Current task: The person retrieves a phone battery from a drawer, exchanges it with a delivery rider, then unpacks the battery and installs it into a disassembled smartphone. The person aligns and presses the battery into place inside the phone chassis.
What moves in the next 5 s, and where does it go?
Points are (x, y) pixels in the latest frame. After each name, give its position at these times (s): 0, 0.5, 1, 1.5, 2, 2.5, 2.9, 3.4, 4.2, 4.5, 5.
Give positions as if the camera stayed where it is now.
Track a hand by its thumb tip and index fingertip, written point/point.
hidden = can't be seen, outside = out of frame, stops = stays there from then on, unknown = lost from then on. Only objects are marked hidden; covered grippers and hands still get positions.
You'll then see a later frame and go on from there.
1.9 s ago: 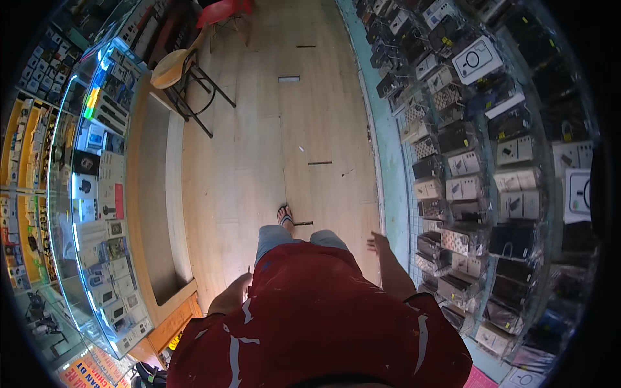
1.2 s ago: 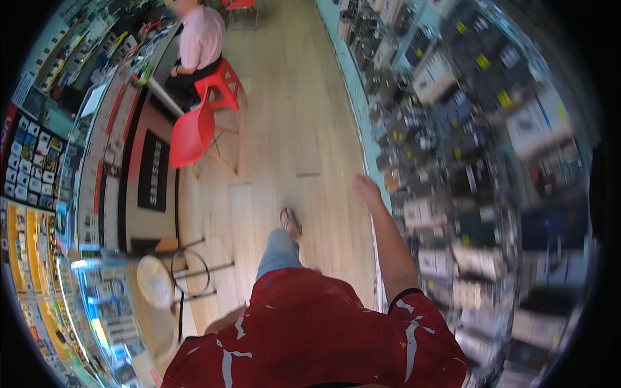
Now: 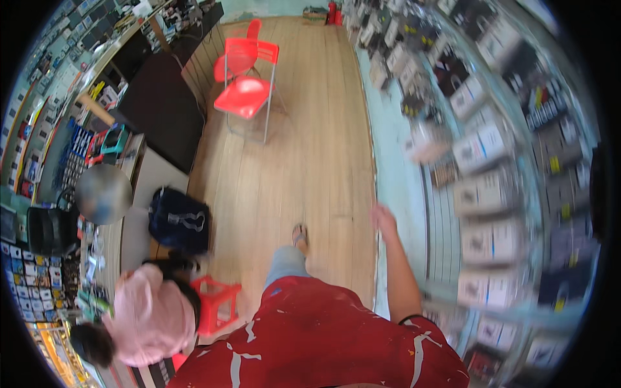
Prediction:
white smartphone: (270, 220) (293, 72) (291, 33) outside outside outside (178, 6) (135, 30) (121, 51) (122, 49) hidden
left hand: (257, 308)/(257, 311) (298, 80)/(297, 82) (295, 35)/(296, 38) outside outside outside (190, 10)/(190, 14) (159, 34)/(158, 37) (138, 56)/(140, 59) (131, 69)/(132, 73) (115, 102)/(118, 105)
right hand: (377, 211)/(374, 210) (369, 198)/(369, 201) (348, 36)/(348, 40) (327, 36)/(327, 37) outside outside (183, 5)/(183, 7) (138, 29)/(137, 32) (124, 49)/(125, 50) (123, 55)/(125, 55) (112, 93)/(115, 93)

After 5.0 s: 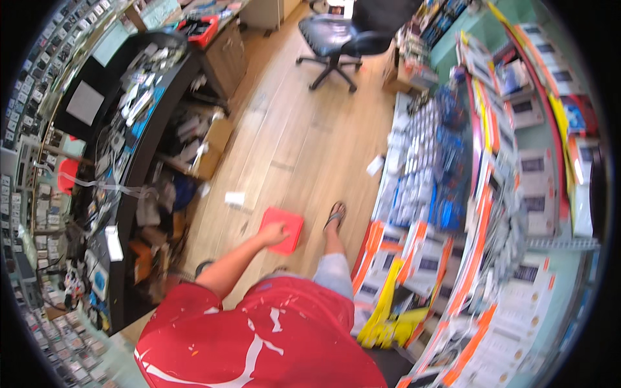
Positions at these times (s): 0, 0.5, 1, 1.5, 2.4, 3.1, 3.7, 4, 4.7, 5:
white wooden drawer: (227, 48) (227, 48) (227, 48) (230, 50) (240, 59) (239, 52) stops
dark blue phone with ring case: hidden hidden hidden hidden (243, 58) (250, 58) (251, 45) (248, 41) (233, 69) (233, 70)
left hand: (291, 234)/(287, 228) (275, 190)/(278, 199) (271, 144)/(271, 145) (319, 137)/(326, 137) (319, 101)/(323, 105) (341, 100)/(345, 103) stops
right hand: (347, 305)/(342, 307) (395, 149)/(395, 160) (305, 86)/(311, 88) (234, 57)/(231, 55) (269, 62)/(262, 61) (250, 47)/(246, 46) (255, 38)/(252, 38) (252, 35)/(250, 34) (233, 67)/(236, 65) (237, 68)/(240, 67)

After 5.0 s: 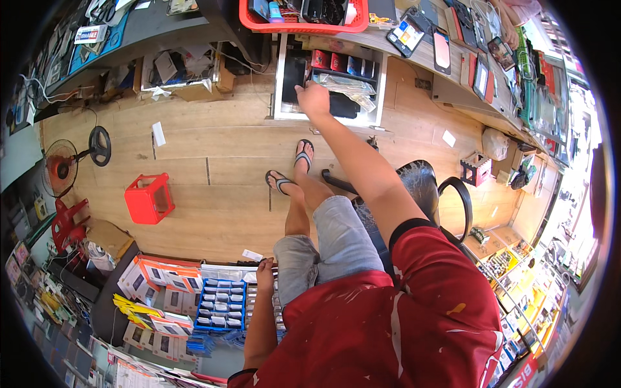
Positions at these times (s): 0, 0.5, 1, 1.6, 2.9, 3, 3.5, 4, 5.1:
blue banknotes: hidden hidden hidden hidden (331, 81) (330, 81) (333, 83) (341, 88) (358, 92)
left hand: (270, 259)/(273, 258) (270, 255)/(274, 254) (270, 255)/(274, 255) (270, 256)/(274, 255) (270, 256)/(274, 256) (270, 256)/(274, 256) (270, 256)/(273, 255) (268, 255)/(272, 255) (281, 213)/(283, 208)
right hand: (298, 87)/(305, 89) (350, 96)/(349, 94) (341, 93)/(339, 75) (350, 80)/(347, 72) (348, 83)/(345, 76) (348, 86)/(343, 76) (346, 90)/(343, 79) (347, 93)/(347, 90) (354, 106)/(359, 104)

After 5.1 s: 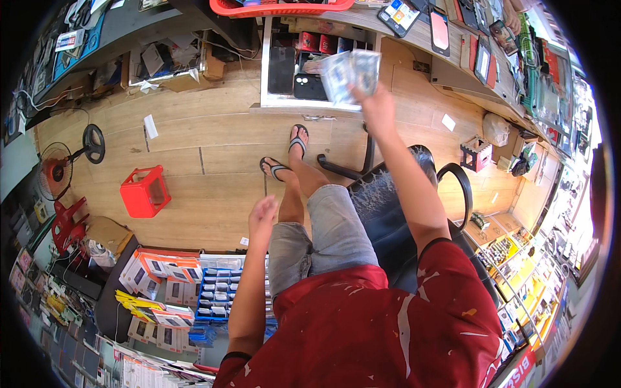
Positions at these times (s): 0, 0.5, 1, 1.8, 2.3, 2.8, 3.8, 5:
white wooden drawer: (318, 68) (318, 68) (318, 68) (322, 69) (323, 53) (278, 31) (278, 31) hidden
blue banknotes: (349, 76) (289, 174) (282, 197) (249, 206) (235, 225) (226, 252) (142, 268) (21, 200)
pale brownish banknote: hidden hidden (353, 69) (305, 123) (305, 82) (334, 55) hidden (14, 173)
left hand: (273, 203)/(275, 197) (290, 164)/(298, 158) (294, 194)/(293, 186) (260, 220)/(264, 209) (244, 235)/(246, 228) (234, 255)/(235, 249) (145, 270)/(148, 268) (20, 198)/(22, 196)
right hand: (346, 90)/(351, 88) (310, 176)/(320, 183) (359, 82)/(357, 77) (312, 127)/(316, 123) (314, 90)/(316, 81) (336, 57)/(339, 52) (217, 173)/(217, 168) (14, 171)/(15, 169)

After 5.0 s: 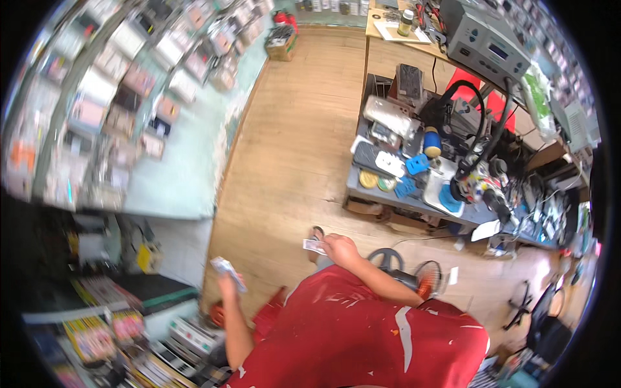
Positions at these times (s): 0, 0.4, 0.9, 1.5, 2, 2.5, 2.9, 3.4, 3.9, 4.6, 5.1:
blue banknotes: (228, 274) (248, 121) (277, 23) (394, 21) (462, 39) (512, 63) (562, 101) (565, 111) (587, 150) hidden hidden
pale brownish banknote: (316, 246) (295, 119) (350, 85) (422, 17) (472, 57) (528, 76) (520, 118) (572, 147) (588, 150) hidden hidden
left hand: (229, 270)/(236, 270) (235, 208)/(238, 212) (279, 25)/(280, 28) (357, 36)/(354, 39) (465, 39)/(462, 41) (513, 63)/(512, 64) (561, 99)/(561, 100) (566, 113)/(566, 114) (587, 150)/(587, 151) unknown
right hand: (325, 244)/(326, 242) (302, 121)/(305, 123) (353, 83)/(355, 89) (425, 17)/(427, 21) (475, 56)/(474, 61) (530, 77)/(530, 80) (526, 126)/(523, 126) (572, 146)/(572, 147) (588, 150)/(588, 151) unknown

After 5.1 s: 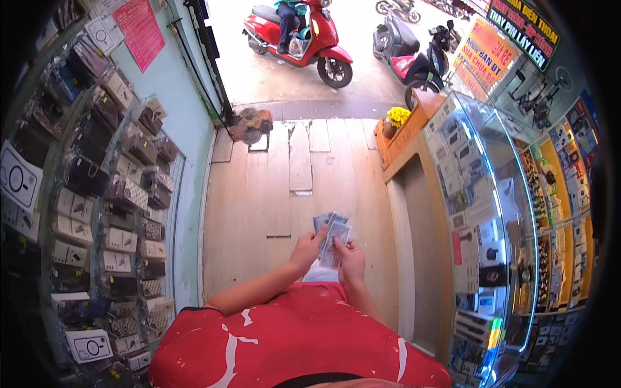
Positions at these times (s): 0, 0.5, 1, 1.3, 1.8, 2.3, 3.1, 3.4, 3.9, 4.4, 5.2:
blue banknotes: (327, 231) (296, 85) (303, 28) (292, 23) (299, 9) (305, 3) (307, 5) (307, 5) (303, 5) (303, 6) (297, 6)
pale brownish banknote: (335, 244) (310, 90) (310, 33) (295, 24) (302, 10) (308, 4) (309, 5) (309, 5) (306, 5) (304, 6) (300, 6)
left hand: (323, 233)/(330, 239) (306, 88)/(304, 88) (306, 30)/(304, 30) (292, 21)/(292, 22) (300, 8)/(300, 9) (306, 2)/(307, 2) (307, 4)/(308, 4) (307, 3)/(308, 4) (304, 4)/(305, 4) (302, 5)/(302, 5) (297, 5)/(297, 5)
right hand: (336, 240)/(337, 238) (311, 87)/(308, 90) (358, 86)/(358, 91) (359, 98)/(360, 104) (366, 96)/(365, 102) (357, 88)/(359, 92) (362, 92)/(363, 99) (360, 82)/(362, 89) (361, 80)/(363, 87) (356, 78)/(358, 85) (360, 72)/(361, 75)

